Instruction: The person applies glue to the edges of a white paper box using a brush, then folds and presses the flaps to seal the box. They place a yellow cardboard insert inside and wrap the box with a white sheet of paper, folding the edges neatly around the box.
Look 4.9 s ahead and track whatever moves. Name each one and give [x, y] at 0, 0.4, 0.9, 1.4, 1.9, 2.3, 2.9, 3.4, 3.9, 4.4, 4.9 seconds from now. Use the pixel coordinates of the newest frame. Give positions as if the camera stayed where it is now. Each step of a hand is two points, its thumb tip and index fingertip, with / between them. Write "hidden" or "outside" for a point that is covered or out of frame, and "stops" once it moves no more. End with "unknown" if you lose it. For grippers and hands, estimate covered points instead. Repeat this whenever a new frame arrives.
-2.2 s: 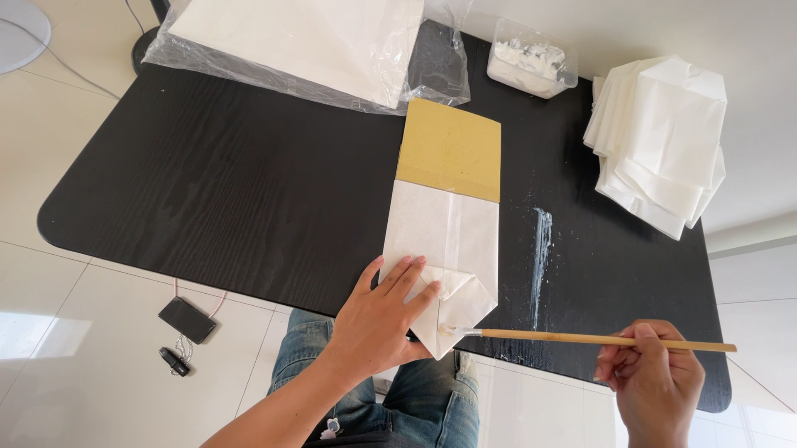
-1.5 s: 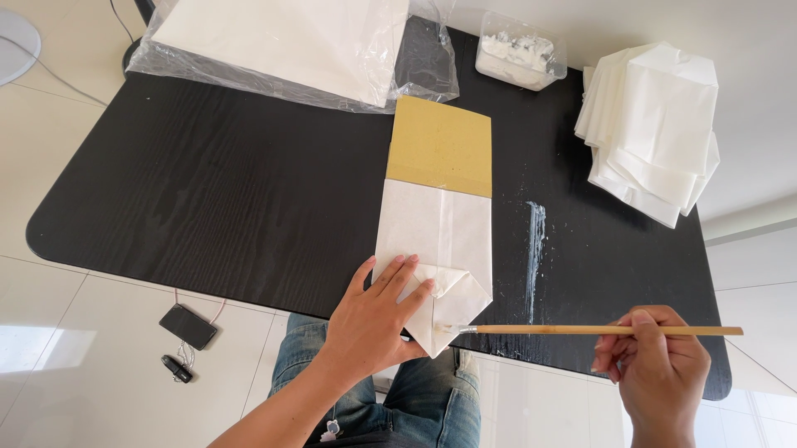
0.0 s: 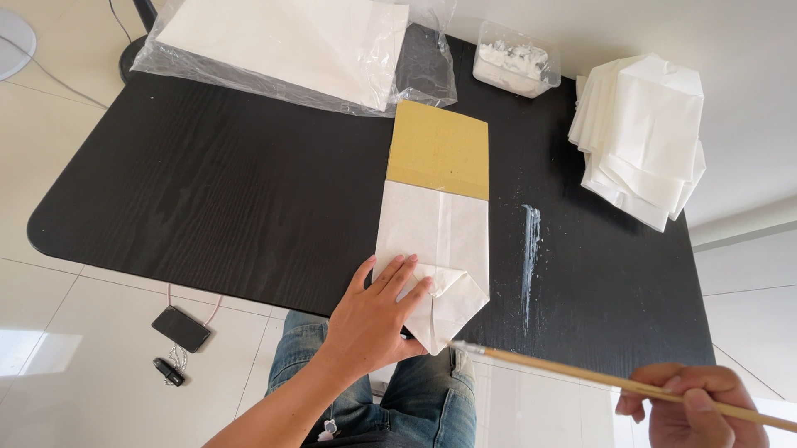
wooden glue brush: [623, 385] [578, 352] [614, 377] [558, 338] [607, 370] [580, 325] [588, 325] [580, 341] [573, 356] [586, 359] [580, 360]
left hand: [430, 345]/[430, 281] [428, 347]/[419, 260] [425, 347]/[419, 260] [421, 349]/[414, 258] [425, 344]/[415, 259] [424, 348]/[413, 257] [426, 347]/[415, 260] [427, 345]/[415, 258] stops
right hand: [686, 394]/[672, 396] [614, 346]/[594, 353] [658, 381]/[645, 383] [596, 333]/[577, 342] [641, 364]/[625, 373] [631, 311]/[615, 326] [634, 309]/[613, 324] [628, 323]/[604, 347] [629, 338]/[606, 360] [648, 345]/[632, 364] [635, 345]/[616, 367]

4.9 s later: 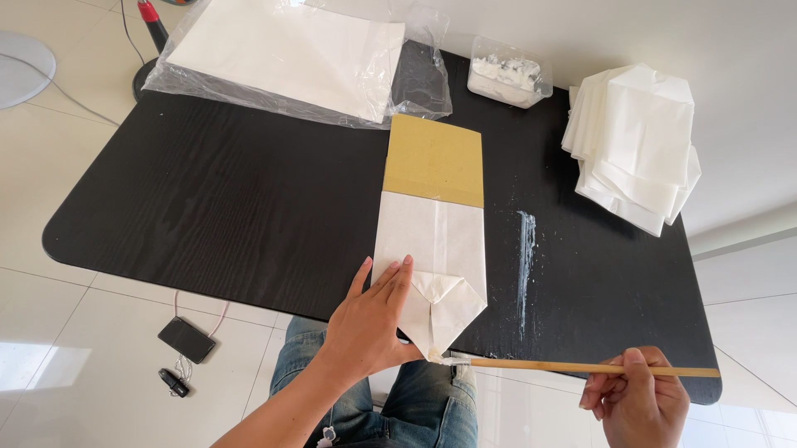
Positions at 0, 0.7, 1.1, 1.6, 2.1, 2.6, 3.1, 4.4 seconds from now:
wooden glue brush: [580, 367] [633, 348] [631, 284] [574, 93] [536, 86] [546, 106] stops
folded white paper bag: [432, 269] [428, 263] [427, 262] [417, 272] [417, 265] [416, 265] [410, 270] [433, 309]
yellow cardboard template: [433, 168] [433, 168] [433, 168] [433, 168] [433, 168] [417, 168] [411, 181] [417, 237]
left hand: [436, 351]/[412, 261] [432, 321]/[409, 246] [428, 307]/[429, 238] [415, 306]/[416, 309] [445, 363]/[447, 300] [459, 371]/[447, 305] [459, 331]/[448, 286] [434, 310]/[423, 264]
right hand: [636, 352]/[616, 374] [700, 345]/[679, 358] [682, 282]/[660, 293] [592, 103]/[574, 104] [539, 93]/[524, 101] [429, 126]/[446, 127] [422, 123]/[440, 138] [408, 144]/[436, 148]

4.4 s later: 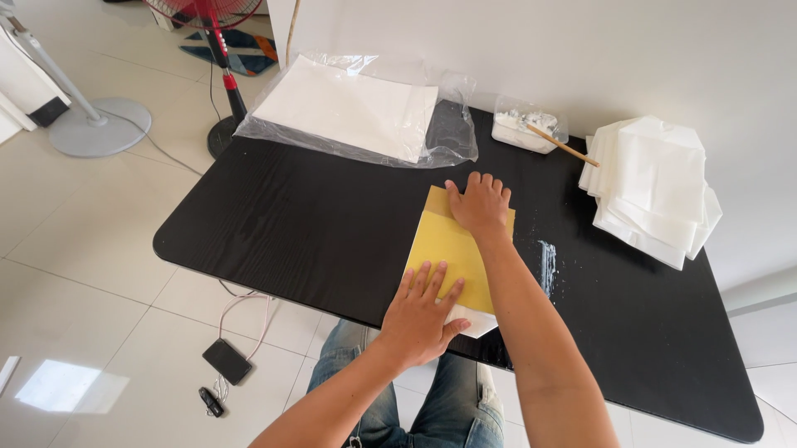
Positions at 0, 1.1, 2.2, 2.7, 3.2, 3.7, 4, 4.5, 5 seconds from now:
folded white paper bag: [471, 322] [465, 318] [434, 296] [422, 291] [432, 323] [314, 352] [439, 274] [705, 168] [683, 190]
yellow cardboard template: [457, 255] [456, 253] [453, 237] [443, 234] [462, 234] [471, 247] stops
left hand: [471, 321]/[462, 283] [482, 330]/[466, 275] [444, 303]/[450, 322] [426, 298]/[426, 318] [418, 361]/[419, 386] [286, 406]/[280, 386] [380, 280]/[376, 283] [458, 182]/[460, 195] [454, 210]/[464, 207]
right hand: [448, 183]/[472, 188] [433, 178]/[460, 184] [470, 150]/[475, 167] [465, 155]/[463, 174] [483, 155]/[483, 173] [475, 147]/[484, 167] [499, 216]/[483, 205] [748, 194]/[753, 202] [691, 212]/[768, 226]

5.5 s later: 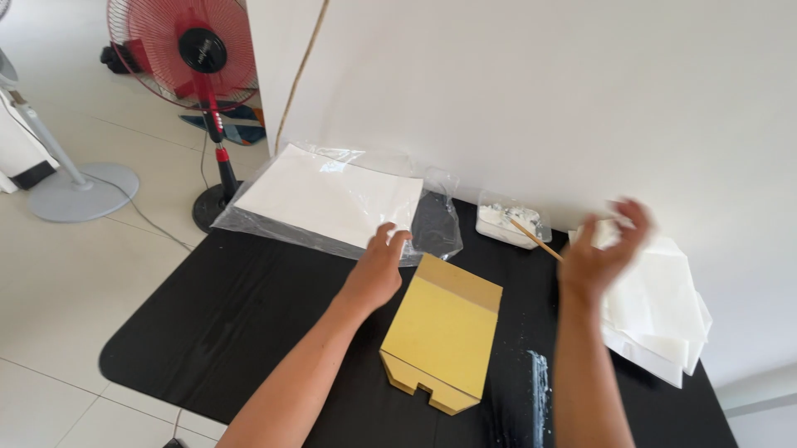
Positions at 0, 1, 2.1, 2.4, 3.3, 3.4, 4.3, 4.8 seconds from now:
yellow cardboard template: [443, 333] [443, 333] [443, 333] [443, 333] [443, 333] [443, 333] [443, 333] [467, 292]
white paper sheet: hidden [340, 196] [342, 197] [356, 196] [431, 192] [450, 185] [436, 208] [305, 319]
left hand: [386, 268]/[407, 241] [363, 260]/[343, 236] [363, 258]/[355, 242] [360, 258]/[353, 240] [361, 260]/[353, 241] [362, 261]/[354, 240] [369, 274]/[386, 239] [315, 373]/[337, 356]
right hand: [593, 220]/[625, 207] [414, 223]/[423, 224] [413, 226]/[421, 224] [425, 216]/[432, 212] [497, 186]/[506, 172] [505, 176]/[511, 164] [487, 266]/[490, 230] [469, 364]/[477, 334]

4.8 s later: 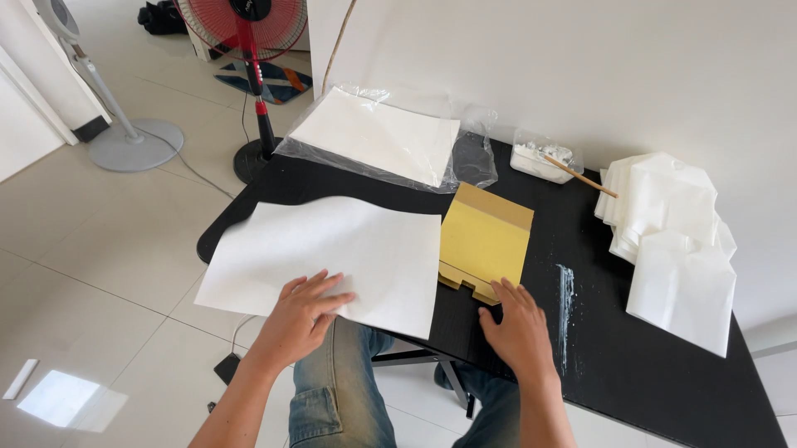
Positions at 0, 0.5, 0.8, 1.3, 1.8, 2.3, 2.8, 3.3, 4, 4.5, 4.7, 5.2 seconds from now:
yellow cardboard template: [484, 244] [509, 228] [468, 252] [452, 283] [441, 285] [441, 292] [456, 277] [449, 263] [446, 262] [450, 263] stops
white paper sheet: [326, 261] [353, 286] [399, 306] [387, 305] [376, 294] [376, 302] [376, 302] [383, 298] [378, 295] [389, 294] stops
left hand: [335, 310]/[356, 295] [352, 348]/[374, 333] [407, 346]/[406, 309] [387, 317]/[389, 290] [395, 319]/[379, 296] [390, 327]/[368, 295] [404, 344]/[396, 306] [411, 323]/[383, 283] [409, 324]/[393, 282] stops
right hand: [483, 309]/[492, 283] [556, 261]/[546, 262] [507, 295]/[497, 293] [475, 328]/[471, 331] [465, 338]/[470, 334] [501, 294]/[488, 285] [465, 323]/[490, 303] [444, 338]/[481, 308] [451, 335]/[481, 309] stops

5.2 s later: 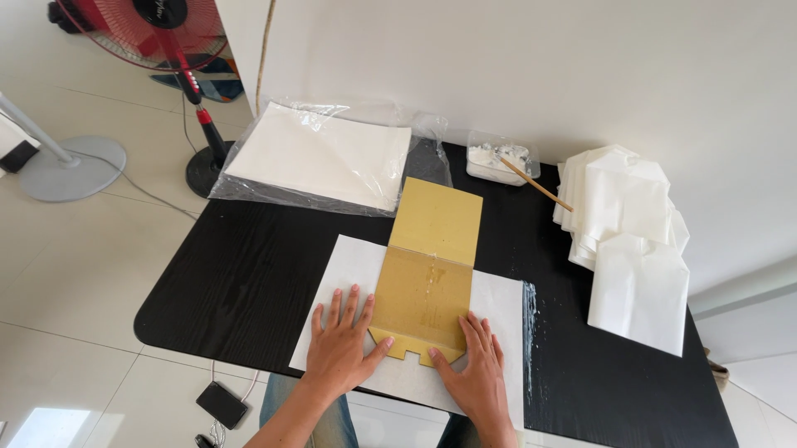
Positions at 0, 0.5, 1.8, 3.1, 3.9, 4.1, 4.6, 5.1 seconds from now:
yellow cardboard template: [428, 268] [429, 268] [427, 271] [439, 270] [444, 264] stops
white paper sheet: [366, 311] [366, 315] [360, 321] [424, 373] [414, 339] stops
left hand: [391, 339]/[370, 295] [392, 339]/[372, 295] [373, 351]/[321, 316] [408, 275]/[406, 286] [423, 286]/[401, 256] [432, 293]/[405, 259] stops
right hand: [432, 349]/[461, 319] [432, 350]/[462, 318] [433, 353]/[458, 322] [439, 356]/[461, 323] [427, 367]/[437, 334] [429, 365]/[438, 338] [430, 363]/[434, 338] [438, 359]/[436, 344]

